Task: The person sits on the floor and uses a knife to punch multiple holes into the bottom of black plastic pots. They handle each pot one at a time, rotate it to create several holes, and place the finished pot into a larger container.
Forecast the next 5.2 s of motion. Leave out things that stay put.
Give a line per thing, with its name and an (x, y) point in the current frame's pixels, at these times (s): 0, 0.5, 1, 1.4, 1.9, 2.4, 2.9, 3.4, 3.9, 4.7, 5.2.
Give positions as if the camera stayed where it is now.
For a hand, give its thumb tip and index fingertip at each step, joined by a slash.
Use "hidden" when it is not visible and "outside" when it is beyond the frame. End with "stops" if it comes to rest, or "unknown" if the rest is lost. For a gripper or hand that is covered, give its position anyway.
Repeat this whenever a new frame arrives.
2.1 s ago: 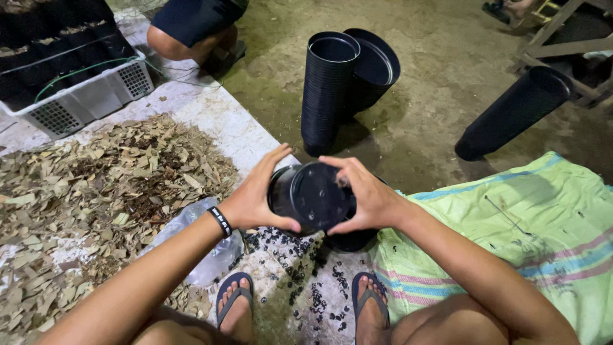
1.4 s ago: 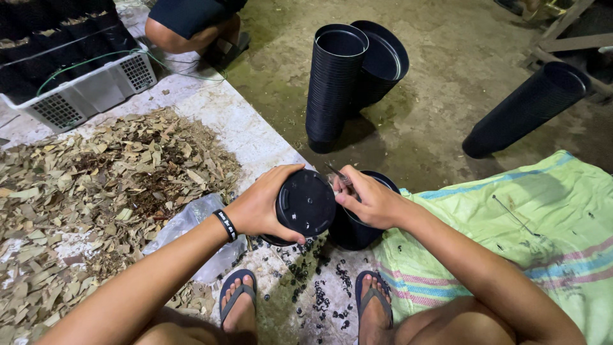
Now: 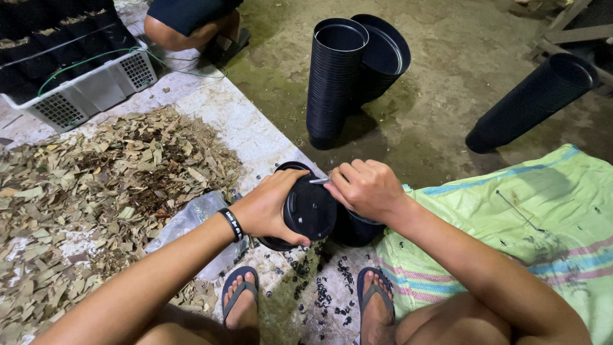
small black plastic pot: (303, 208) (287, 194) (282, 179) (275, 171) (277, 159) (278, 160) (293, 185) (295, 187) (294, 189) (279, 163) (275, 166)
small knife: (327, 180) (323, 174) (323, 174) (321, 169) (321, 178) (319, 170) (335, 175) (341, 187) (332, 189) (340, 195) (328, 180)
left hand: (306, 242)/(308, 172) (303, 231)/(305, 163) (291, 227)/(312, 167) (292, 216)/(301, 152) (291, 179)/(302, 149) (293, 178)/(302, 148) (301, 222)/(288, 150) (297, 222)/(287, 152) (299, 225)/(293, 156) (293, 187)/(309, 155) (296, 213)/(298, 145)
right hand: (328, 187)/(340, 180) (323, 179)/(342, 181) (321, 179)/(338, 201) (326, 173)/(331, 176) (323, 170)/(317, 186) (318, 174)/(326, 185) (340, 173)/(336, 191) (348, 193)/(351, 182) (338, 195)/(344, 183) (337, 184)/(340, 209) (336, 185)/(338, 187)

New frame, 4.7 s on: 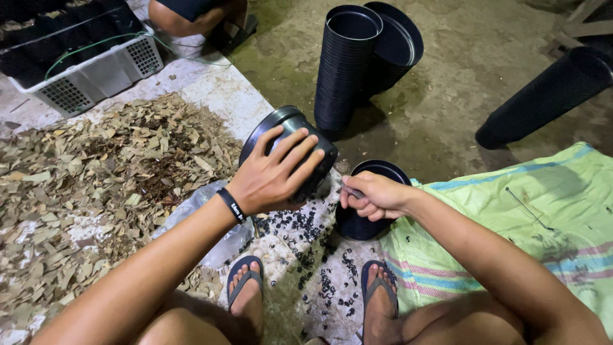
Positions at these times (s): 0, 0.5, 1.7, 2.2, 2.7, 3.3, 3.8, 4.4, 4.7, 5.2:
small black plastic pot: (288, 154) (284, 157) (287, 161) (292, 157) (295, 163) (302, 172) (304, 187) (297, 180) (284, 157) (280, 151)
small knife: (349, 189) (336, 173) (334, 174) (341, 169) (346, 171) (341, 186) (326, 194) (317, 196) (316, 192) (323, 186)
left hand: (302, 179)/(320, 148) (303, 206)/(309, 137) (303, 208)/(316, 150) (312, 195)/(318, 144) (308, 199)/(285, 128) (312, 206)/(293, 135) (312, 219)/(303, 151) (311, 213)/(305, 146) (305, 183)/(317, 139) (306, 191)/(299, 126)
right hand: (346, 178)/(347, 203) (344, 179)/(346, 182) (337, 188)/(343, 184) (348, 164)/(342, 182) (354, 166)/(347, 183) (345, 196)/(345, 185) (332, 203)/(329, 186) (323, 200)/(326, 182) (319, 198)/(329, 202) (322, 193)/(324, 189)

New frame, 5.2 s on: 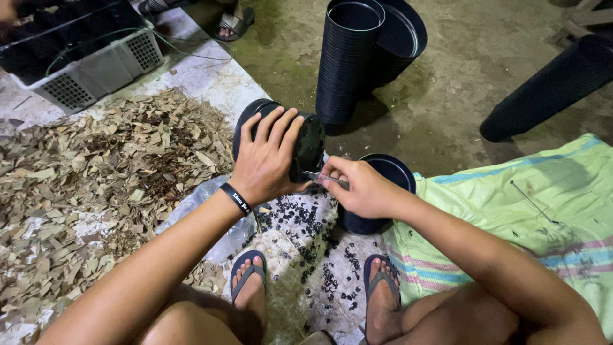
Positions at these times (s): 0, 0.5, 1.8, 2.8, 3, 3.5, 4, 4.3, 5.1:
small black plastic pot: (281, 143) (277, 132) (275, 144) (291, 155) (299, 157) (333, 138) (315, 159) (317, 165) (317, 165)
small knife: (324, 177) (317, 183) (320, 180) (343, 155) (363, 144) (378, 123) (365, 129) (380, 137) (386, 132)
left hand: (307, 183)/(299, 116) (299, 157)/(303, 120) (308, 180)/(289, 115) (304, 189)/(273, 115) (308, 193)/(283, 117) (310, 190)/(276, 113) (309, 178)/(299, 129) (312, 186)/(289, 146) (375, 217)/(373, 217)
right hand: (323, 184)/(325, 181) (316, 182)/(317, 192) (321, 189)/(319, 183) (358, 156)/(358, 175) (361, 155)/(360, 166) (356, 143)/(370, 141) (351, 144)/(363, 147) (366, 153)/(378, 154) (373, 147)/(375, 148)

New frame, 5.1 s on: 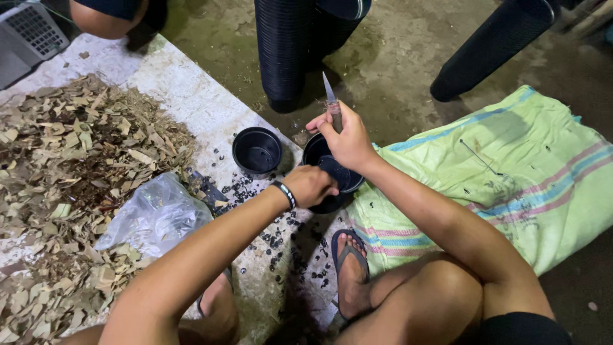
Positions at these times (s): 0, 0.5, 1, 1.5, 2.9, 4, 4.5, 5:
small black plastic pot: (333, 166) (334, 166) (332, 141) (264, 130) (247, 172) (256, 186) (237, 164) (225, 146)
small knife: (332, 103) (332, 100) (405, 60) (315, 108) (298, 146) (286, 154) (283, 142) (279, 141)
left hand: (333, 191)/(332, 191) (330, 194)/(332, 193) (298, 127)/(301, 125) (216, 126)/(229, 129) (261, 211)/(254, 130) (266, 222)/(266, 141) (266, 202)/(265, 130) (250, 186)/(266, 132)
right hand: (321, 119)/(323, 121) (322, 117)/(327, 120) (376, 73)/(388, 79) (285, 165)/(309, 84) (302, 156)/(309, 147) (287, 161)/(305, 154) (282, 147)/(306, 148) (283, 140)/(301, 167)

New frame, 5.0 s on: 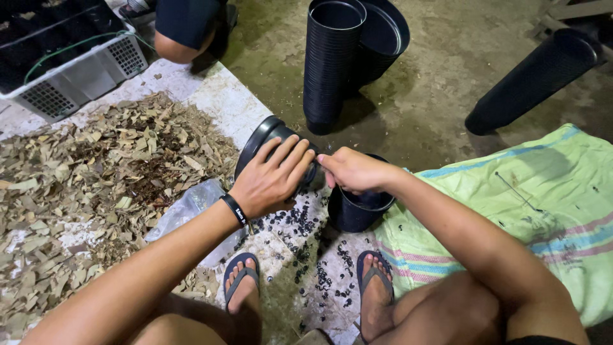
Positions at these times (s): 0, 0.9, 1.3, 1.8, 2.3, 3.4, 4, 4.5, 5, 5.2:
small black plastic pot: (277, 158) (275, 151) (275, 148) (278, 145) (277, 143) (287, 171) (283, 173) (271, 162) (267, 150) (262, 146)
small knife: (318, 158) (320, 171) (314, 155) (315, 159) (324, 164) (322, 177) (319, 177) (321, 176) (317, 159) (315, 161)
left hand: (288, 198)/(309, 149) (290, 174)/(303, 144) (292, 176)/(300, 135) (294, 174)/(303, 142) (291, 172)/(302, 143) (291, 207)/(281, 137) (291, 208)/(286, 140) (286, 210)/(295, 140) (285, 199)/(282, 126) (284, 195)/(278, 124)
right hand: (321, 158)/(336, 185) (318, 162)/(320, 180) (322, 167)/(323, 158) (314, 161)/(316, 174) (325, 152)/(320, 175) (333, 183)/(335, 171) (325, 182)/(336, 172) (322, 175)/(334, 195) (330, 171)/(326, 156) (324, 166)/(318, 165)

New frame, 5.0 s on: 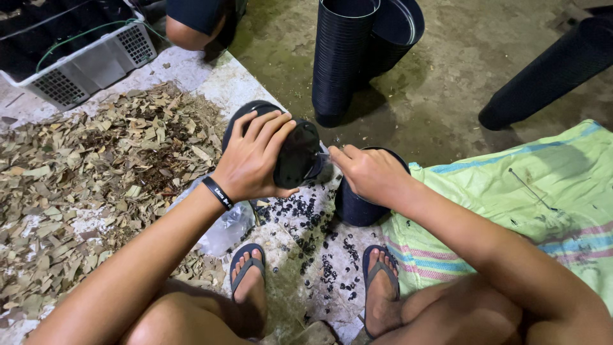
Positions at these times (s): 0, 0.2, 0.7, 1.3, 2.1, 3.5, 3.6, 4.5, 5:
small black plastic pot: (275, 145) (271, 140) (271, 138) (278, 130) (291, 146) (290, 145) (295, 149) (293, 155) (277, 137)
small knife: (326, 154) (324, 156) (329, 156) (333, 148) (344, 146) (332, 160) (324, 166) (310, 168) (315, 169)
left hand: (292, 194)/(290, 120) (292, 190)/(287, 118) (296, 179)/(286, 118) (300, 167)/(294, 118) (300, 184)/(277, 109) (303, 181)/(275, 108) (307, 183)/(281, 112) (311, 190)/(288, 115) (303, 179)/(305, 117)
right hand: (338, 166)/(334, 151) (332, 161)/(326, 160) (331, 165)/(329, 159) (340, 144)/(339, 162) (357, 153)/(352, 141) (345, 165)/(340, 152) (336, 174)/(330, 157) (330, 177)/(318, 153) (319, 177)/(331, 178)

